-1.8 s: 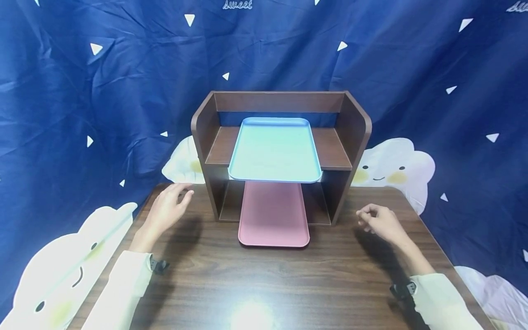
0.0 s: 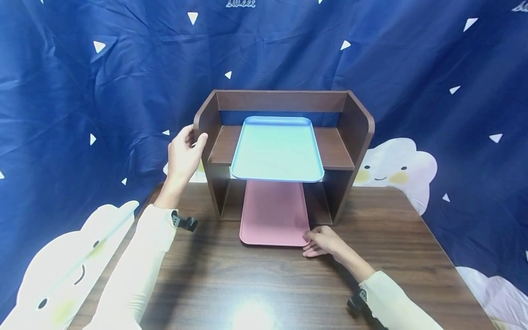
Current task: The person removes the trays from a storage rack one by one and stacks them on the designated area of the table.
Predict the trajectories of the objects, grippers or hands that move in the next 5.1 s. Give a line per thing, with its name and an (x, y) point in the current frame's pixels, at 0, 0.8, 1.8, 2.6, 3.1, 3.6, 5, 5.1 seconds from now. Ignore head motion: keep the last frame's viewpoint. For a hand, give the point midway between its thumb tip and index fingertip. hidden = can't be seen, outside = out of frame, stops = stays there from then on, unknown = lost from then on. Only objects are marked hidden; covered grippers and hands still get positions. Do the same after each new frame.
pink plastic tray: (275, 210) (276, 209) (290, 210) (289, 215) (285, 224) (284, 230) (287, 269) (287, 269)
right hand: (310, 238) (309, 239) (316, 227) (324, 230) (329, 229) (333, 227) (334, 251) (333, 252)

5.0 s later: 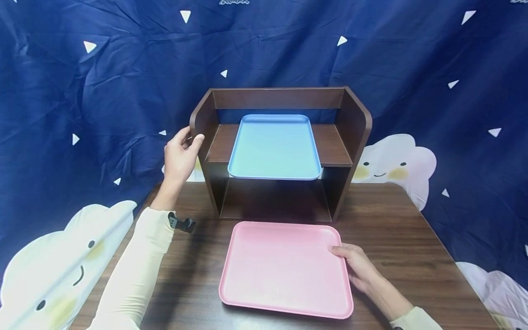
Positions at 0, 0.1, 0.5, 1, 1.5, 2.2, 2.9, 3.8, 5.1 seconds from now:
right hand: (333, 249) (332, 249) (329, 249) (328, 249) (329, 247) (337, 243) (336, 233) (305, 204) (287, 170)

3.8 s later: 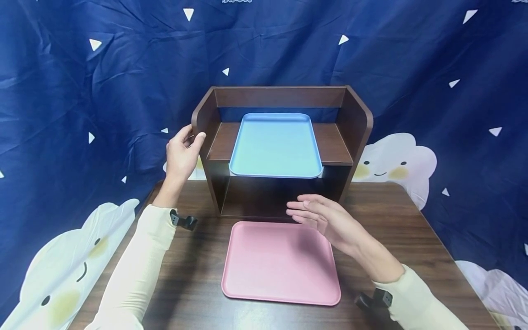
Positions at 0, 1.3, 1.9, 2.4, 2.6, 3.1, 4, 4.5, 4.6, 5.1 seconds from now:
light blue plastic tray: (276, 145) (276, 145) (280, 145) (282, 148) (283, 149) (285, 148) (289, 168) (291, 187) (292, 192) (293, 213)
right hand: (306, 202) (288, 168) (296, 167) (304, 169) (310, 168) (323, 162) (351, 167) (363, 179) (362, 182) (358, 199)

